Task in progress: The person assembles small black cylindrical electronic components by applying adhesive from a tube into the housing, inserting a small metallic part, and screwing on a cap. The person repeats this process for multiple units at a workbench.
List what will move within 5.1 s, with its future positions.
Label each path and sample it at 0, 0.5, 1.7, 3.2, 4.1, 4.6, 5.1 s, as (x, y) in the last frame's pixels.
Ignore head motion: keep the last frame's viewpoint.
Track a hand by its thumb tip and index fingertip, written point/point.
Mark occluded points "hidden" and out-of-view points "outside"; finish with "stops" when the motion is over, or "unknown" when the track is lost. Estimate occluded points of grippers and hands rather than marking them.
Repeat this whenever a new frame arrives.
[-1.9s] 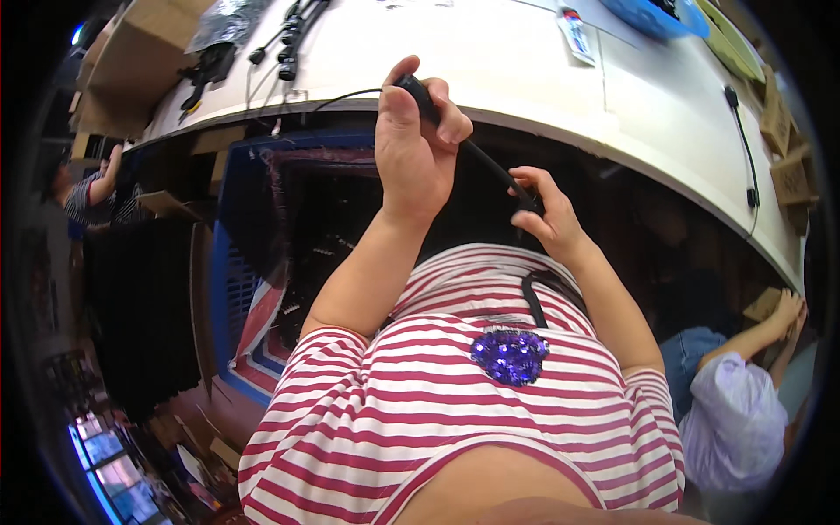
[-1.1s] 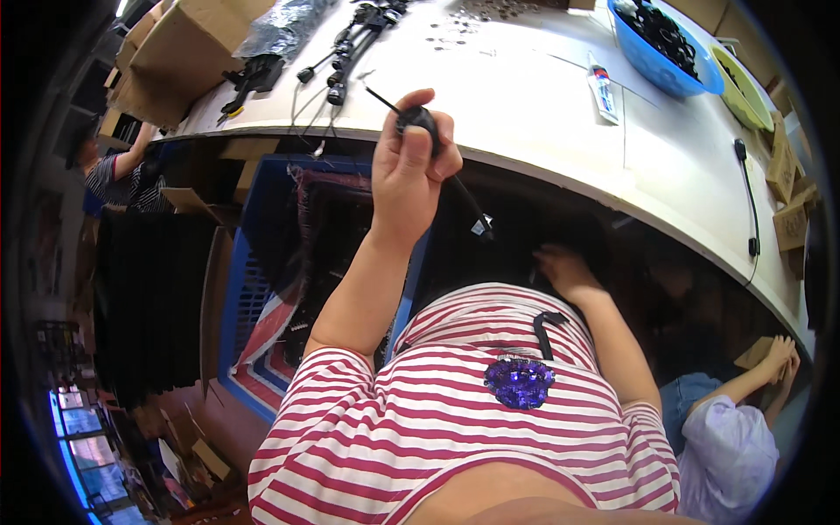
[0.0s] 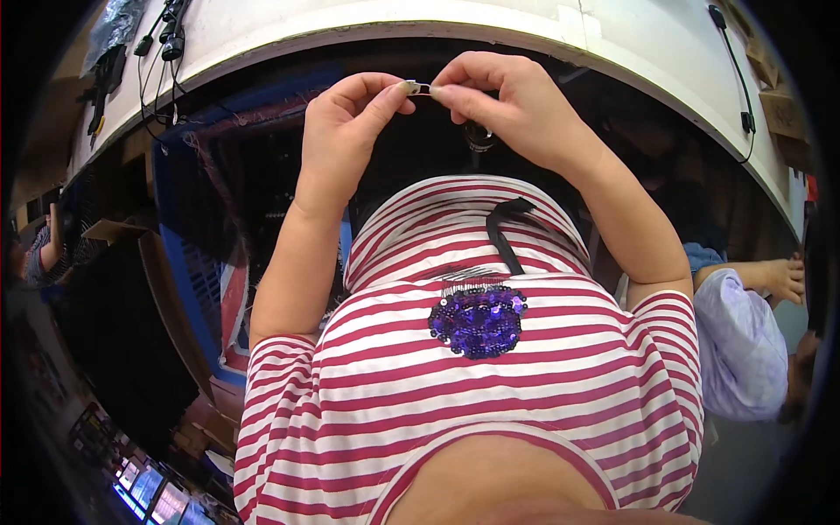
black gooseneck lamp with cylindrical head: (478, 136) (494, 137) (489, 122) (401, 70) (373, 47) (399, 78) (401, 79)
white adhesive tube: outside outside outside outside (455, 58) (467, 113) (466, 114)
left hand: (404, 90)/(410, 87) (415, 114)/(420, 109) (415, 87)/(419, 94) (434, 70)/(441, 63) (442, 48)/(440, 34) (461, 85)/(458, 72) (462, 88)/(459, 80)
right hand: (444, 96)/(447, 96) (446, 104)/(448, 115) (451, 106)/(447, 94) (486, 104)/(472, 98) (462, 40)/(465, 42) (458, 81)/(477, 89) (460, 82)/(486, 98)

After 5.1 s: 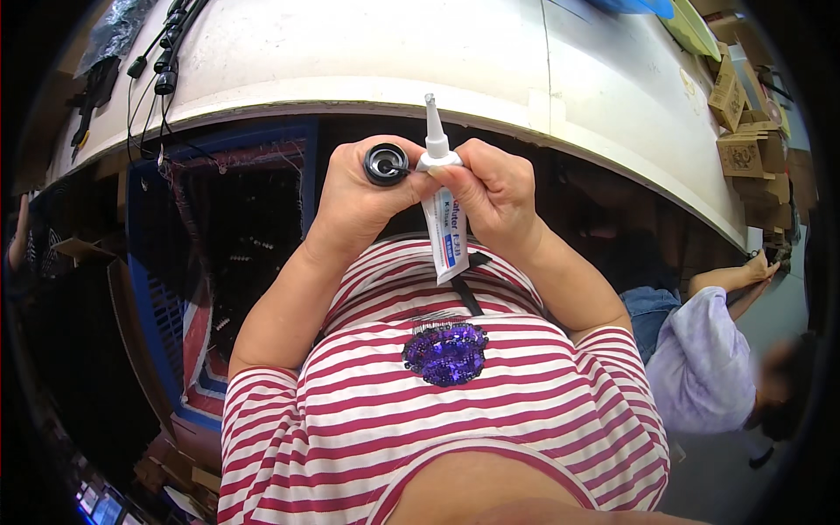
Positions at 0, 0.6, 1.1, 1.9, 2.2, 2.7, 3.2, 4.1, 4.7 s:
black gooseneck lamp with cylindrical head: (386, 164) (388, 164) (415, 167) (441, 208) (419, 163) (409, 167) (407, 164) (407, 172) (414, 176)
white adhesive tube: (444, 210) (475, 126) (528, 141) (532, 185) (499, 196) (477, 193) (471, 194) (553, 253) (510, 264)
left hand: (439, 178)/(436, 167) (446, 174)/(439, 150) (472, 189)/(464, 177) (484, 228)/(473, 210) (475, 182)/(470, 158) (468, 178)/(460, 160) (464, 175)/(459, 160) (447, 192)/(431, 184) (441, 192)/(436, 177)
right hand: (437, 170)/(458, 184) (471, 85)/(486, 99) (484, 169)/(473, 142) (516, 144)/(501, 151) (488, 160)/(489, 176) (457, 169)/(476, 171) (455, 167)/(473, 174) (522, 171)/(522, 226) (472, 191)/(458, 216)

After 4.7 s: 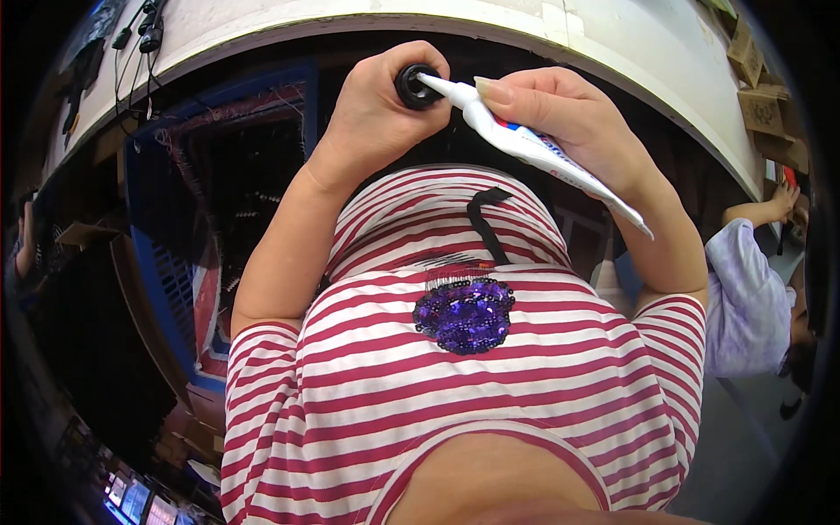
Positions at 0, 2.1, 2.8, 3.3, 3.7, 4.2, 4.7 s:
black gooseneck lamp with cylindrical head: (417, 87) (390, 32) (385, 71) (412, 73) (411, 98) (422, 81) (401, 93)
white adhesive tube: (538, 147) outside stops
left hand: (450, 103)/(443, 87) outside outside/(398, 18) (377, 25)/(421, 21) (395, 59)/(429, 57) (394, 61)/(426, 32) (374, 65)/(409, 29)
right hand: (484, 87)/(470, 121) (411, 122)/(416, 134) (430, 118)/(430, 123) (431, 121)/(429, 124) (434, 127)/(430, 130) stops

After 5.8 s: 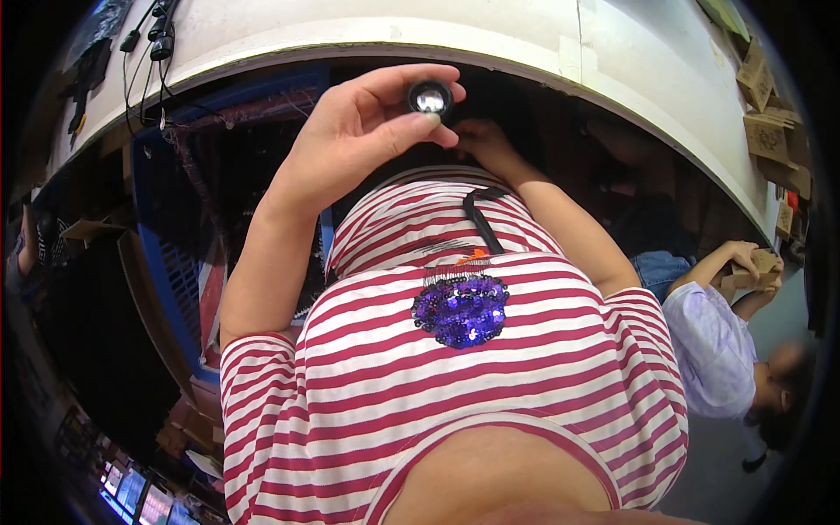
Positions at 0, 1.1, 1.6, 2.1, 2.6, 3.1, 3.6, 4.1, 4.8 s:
black gooseneck lamp with cylindrical head: (432, 105) (278, 94) (211, 78) (346, 29) (397, 28) (374, 39) (371, 57) (358, 72) (408, 69)
small clear round lens: hidden hidden hidden (354, 1) (399, 24) (373, 36) (372, 51) (362, 60) hidden
black screw cap: hidden hidden hidden hidden hidden hidden outside outside (430, 47)
left hand: (427, 115)/(450, 78) (207, 69)/outside (177, 111)/(248, 26) (330, 38)/(374, 27) (392, 40)/(427, 32) (356, 55)/(400, 46) (362, 71)/(394, 58) (352, 86)/(387, 59) (424, 88)/(433, 77)
right hand: (447, 146)/(442, 133) (370, 129)/(364, 117) outside (380, 5)/outside outside outside outside outside (447, 74)/(416, 21)

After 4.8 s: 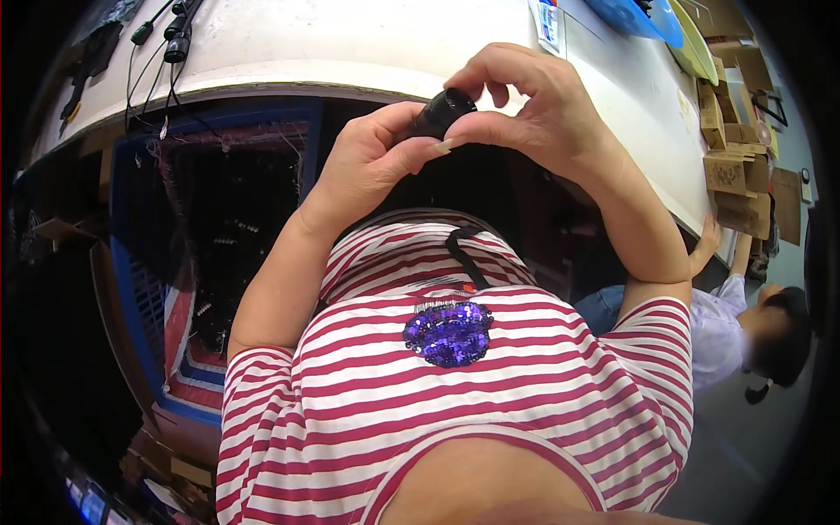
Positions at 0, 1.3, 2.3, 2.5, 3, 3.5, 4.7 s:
black gooseneck lamp with cylindrical head: (428, 122) (452, 130) (449, 131) (454, 131) (454, 129) (456, 130) (453, 138)
black screw cap: (454, 106) (482, 124) (482, 122) (489, 127) (488, 122) (483, 123) (486, 129)
left hand: (443, 142)/(447, 131) (454, 154)/(464, 129) (462, 152)/(465, 132) (466, 154)/(470, 131) (467, 151)/(471, 131) (467, 155)/(473, 139) (468, 160)/(469, 137)
right hand: (465, 133)/(446, 81) (485, 154)/(479, 102) (488, 146)/(481, 99) (493, 150)/(481, 98) (494, 152)/(489, 96) (489, 151)/(477, 100) (482, 150)/(499, 118)

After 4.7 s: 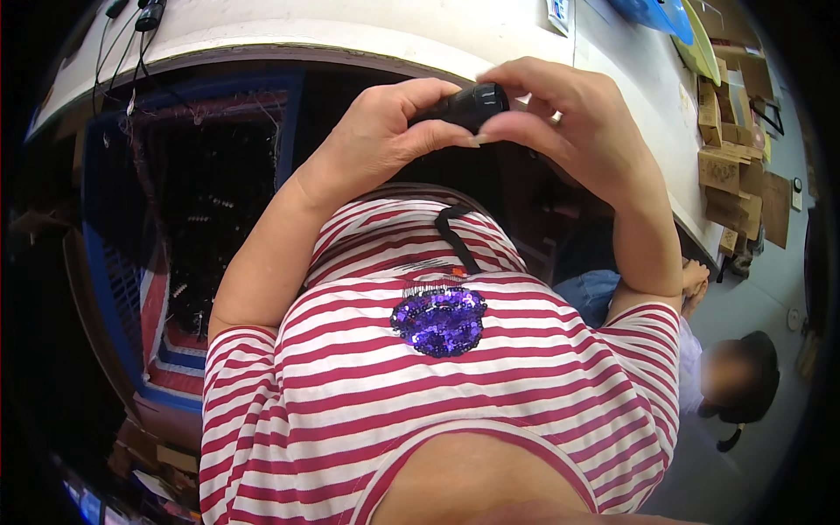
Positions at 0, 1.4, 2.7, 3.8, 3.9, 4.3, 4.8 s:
black gooseneck lamp with cylindrical head: (449, 110) (356, 139) (615, 54) (682, 103) (682, 105) (710, 138) (710, 138)
black screw cap: (488, 102) (331, 11) hidden (680, 62) (681, 66) (704, 86) (704, 86)
left hand: (464, 135)/(467, 110) (316, 42)/(362, 30) outside unknown
right hand: (483, 125)/(503, 92) (411, 159)/(408, 138) (530, 181)/(536, 147) (684, 127)/(685, 132) (683, 130)/(685, 133) (678, 103)/(695, 84) (464, 133)/(477, 104)

